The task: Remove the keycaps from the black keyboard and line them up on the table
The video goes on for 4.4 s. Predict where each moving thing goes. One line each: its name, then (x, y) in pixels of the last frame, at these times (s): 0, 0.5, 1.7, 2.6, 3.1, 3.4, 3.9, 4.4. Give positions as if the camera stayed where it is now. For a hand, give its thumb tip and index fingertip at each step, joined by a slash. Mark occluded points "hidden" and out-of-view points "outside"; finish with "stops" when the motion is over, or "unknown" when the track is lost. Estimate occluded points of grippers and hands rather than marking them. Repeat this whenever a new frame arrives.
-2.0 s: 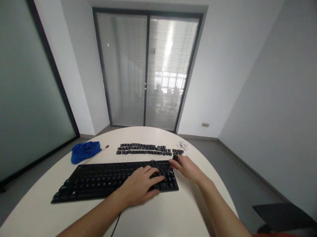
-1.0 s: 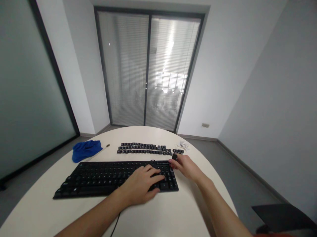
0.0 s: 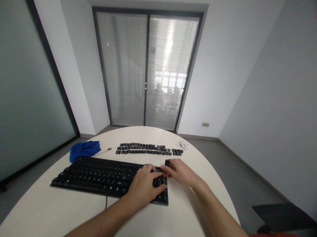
wire keycap puller: (167, 165) (169, 163) (167, 164) (195, 153) (191, 156) (191, 156) (191, 153) (154, 175)
long black keycap: hidden hidden (160, 167) (190, 152) (186, 155) stops
left hand: (166, 185)/(165, 176) (167, 186)/(166, 176) (157, 165)/(159, 171) (156, 167)/(158, 173) (156, 168)/(159, 173) (156, 167)/(158, 173) (144, 207)/(153, 170) (140, 201)/(145, 162)
right hand: (161, 166)/(165, 175) (163, 165)/(166, 175) (159, 172)/(156, 163) (188, 153)/(191, 151) (186, 157)/(185, 153) (187, 157)/(185, 153) (186, 150)/(186, 149) (149, 180)/(146, 169)

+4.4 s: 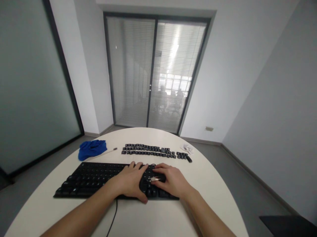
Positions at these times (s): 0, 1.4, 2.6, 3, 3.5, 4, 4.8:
black keyboard: (119, 180) (174, 187) (187, 189) stops
wire keycap puller: (158, 178) (156, 159) (147, 167) (142, 168) (144, 167) (142, 169) (143, 170)
left hand: (145, 204)/(149, 165) (130, 195)/(135, 161) (129, 180)/(136, 171) (131, 182)/(136, 171) (131, 182)/(136, 171) (131, 181)/(138, 172) (134, 184)/(140, 183)
right hand: (153, 183)/(151, 171) (148, 154)/(150, 161) (143, 163)/(142, 169) stops

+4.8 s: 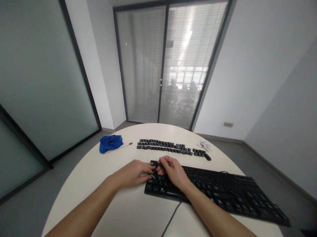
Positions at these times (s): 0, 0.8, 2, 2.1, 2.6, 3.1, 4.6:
wire keycap puller: (161, 166) (166, 160) (165, 161) (165, 161) (165, 161) (165, 161) (165, 164)
wide black keycap: hidden (146, 159) (139, 150) stops
left hand: (153, 179)/(159, 179) (145, 159)/(147, 159) (137, 152)/(139, 149) (138, 153)/(140, 150) (137, 153)/(140, 151) (136, 152)/(138, 151) (160, 178)/(160, 175)
right hand: (160, 157)/(158, 164) (166, 152)/(164, 157) (165, 152)/(162, 158) (165, 152)/(162, 158) (164, 152)/(162, 158) (165, 152)/(162, 159) (162, 160)/(160, 167)

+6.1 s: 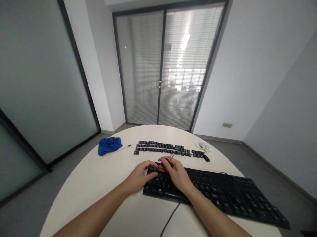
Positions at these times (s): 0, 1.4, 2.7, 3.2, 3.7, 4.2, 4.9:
left hand: (157, 173)/(159, 167) (158, 175)/(161, 173) (142, 151)/(144, 149) (142, 154)/(143, 152) (142, 154)/(143, 150) (159, 180)/(162, 170) (163, 179)/(163, 177)
right hand: (162, 159)/(158, 161) (164, 155)/(162, 159) (163, 155)/(161, 161) (164, 156)/(161, 162) (164, 155)/(162, 161) (165, 160)/(164, 168) (165, 159)/(163, 165)

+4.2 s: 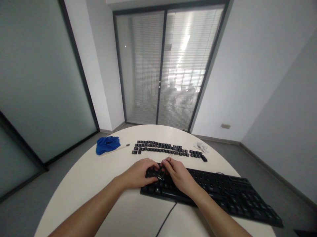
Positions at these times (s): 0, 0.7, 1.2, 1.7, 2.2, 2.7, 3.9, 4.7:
wire keycap puller: (164, 168) (165, 165) (165, 163) stops
left hand: (156, 180)/(160, 170) (160, 179)/(161, 177) (160, 174)/(161, 169) (160, 171)/(161, 165) (161, 172)/(162, 168) (149, 157)/(151, 154) (143, 152)/(143, 150) (144, 155)/(147, 155)
right hand: (163, 160)/(162, 168) (163, 159)/(160, 165) (164, 157)/(161, 161) (165, 156)/(161, 159) stops

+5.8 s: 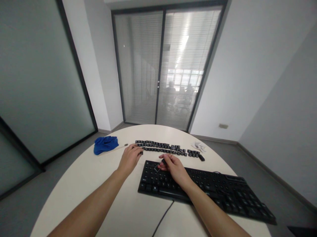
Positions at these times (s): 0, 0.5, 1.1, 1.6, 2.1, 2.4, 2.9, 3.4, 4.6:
wire keycap puller: (164, 162) (164, 162) (165, 168) (164, 169) (162, 172) (161, 171) (168, 169) stops
left hand: (141, 154)/(145, 151) (140, 153)/(143, 151) (157, 178)/(162, 166) (159, 186)/(163, 172) (162, 182)/(161, 178) (162, 183)/(162, 178) (162, 183)/(163, 179) (162, 180)/(162, 175) (156, 165)/(158, 162)
right hand: (164, 154)/(160, 158) (164, 154)/(159, 158) (161, 161)/(160, 169) (161, 166)/(160, 173) (158, 174)/(162, 182) (159, 172)/(160, 179) (166, 163)/(165, 172) (166, 164)/(162, 170) (168, 160)/(166, 165)

